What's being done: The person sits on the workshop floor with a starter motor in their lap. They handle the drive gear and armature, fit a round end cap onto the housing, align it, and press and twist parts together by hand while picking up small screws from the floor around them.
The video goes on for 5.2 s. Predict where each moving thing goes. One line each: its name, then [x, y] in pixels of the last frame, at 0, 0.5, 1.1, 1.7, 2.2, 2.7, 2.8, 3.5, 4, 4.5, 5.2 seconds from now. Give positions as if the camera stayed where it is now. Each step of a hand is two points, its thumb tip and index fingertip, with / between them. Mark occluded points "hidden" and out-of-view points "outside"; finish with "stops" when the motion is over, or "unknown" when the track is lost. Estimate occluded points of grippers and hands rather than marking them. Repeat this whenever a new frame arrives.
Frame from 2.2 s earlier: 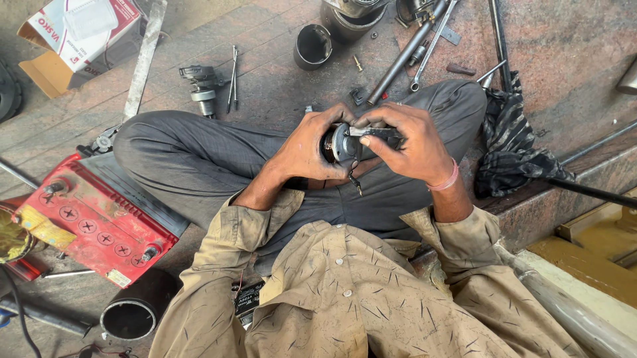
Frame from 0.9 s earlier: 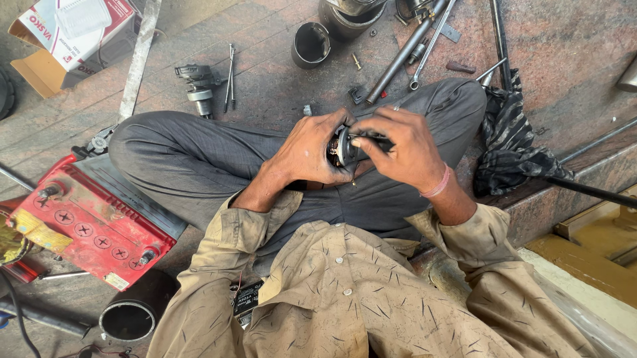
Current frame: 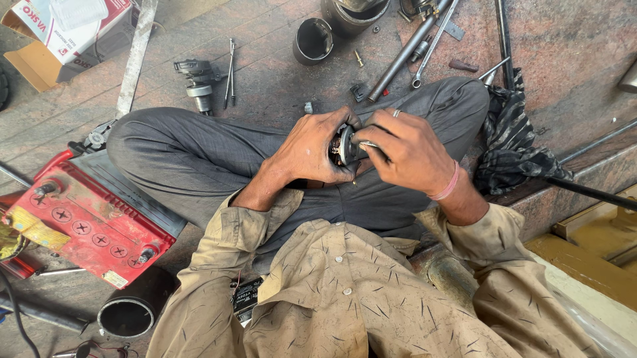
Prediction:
right hand: [366, 149]/[360, 137] [365, 142]/[365, 130] [363, 149]/[368, 135] [357, 153]/[368, 137] [359, 137]/[362, 140] [358, 154]/[364, 138] [358, 153]/[366, 140] [358, 153]/[367, 139] [362, 140]/[364, 141] [362, 143]/[365, 140] [357, 156]/[362, 143]

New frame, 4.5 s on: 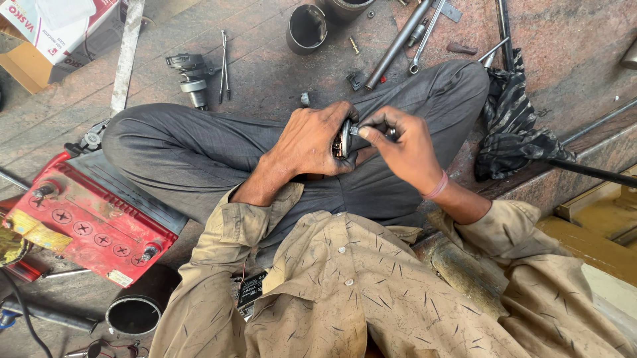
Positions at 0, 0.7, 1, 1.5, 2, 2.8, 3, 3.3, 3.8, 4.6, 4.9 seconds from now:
small flat metal tool: [372, 131] [372, 136] [373, 138] [374, 138] [377, 134] [377, 135] [370, 138] [372, 140] [369, 147] [372, 150] [373, 142]
left hand: [354, 159]/[348, 117] [351, 163]/[350, 120] [355, 164]/[352, 120] [352, 166]/[350, 123] [351, 170]/[351, 124] [354, 170]/[352, 125] [355, 168]/[352, 123] [354, 169]/[353, 121] [352, 174]/[353, 122] stops
right hand: [362, 132]/[364, 128] [357, 145]/[362, 131] [360, 145]/[368, 134] [357, 148]/[370, 134] [360, 138]/[364, 141] [362, 139]/[363, 143] [356, 140]/[363, 142] [361, 147]/[372, 133] [362, 140]/[361, 139] [362, 139]/[362, 140] [357, 152]/[367, 136]

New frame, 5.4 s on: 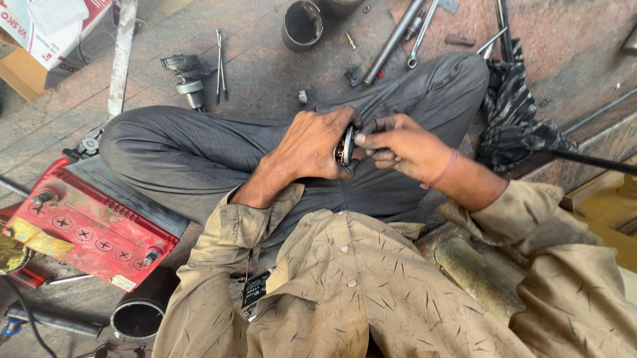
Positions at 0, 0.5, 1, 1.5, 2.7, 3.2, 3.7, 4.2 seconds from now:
small flat metal tool: [370, 145] [377, 129] [373, 131] [372, 134] [382, 133] [372, 136] [385, 122] [377, 130]
right hand: [360, 140]/[360, 139] [366, 136]/[368, 129] [364, 136]/[371, 136] [360, 139]/[359, 135] [377, 142]/[366, 132] [358, 139]/[358, 136] [372, 137]/[370, 124] [374, 139]/[364, 127]

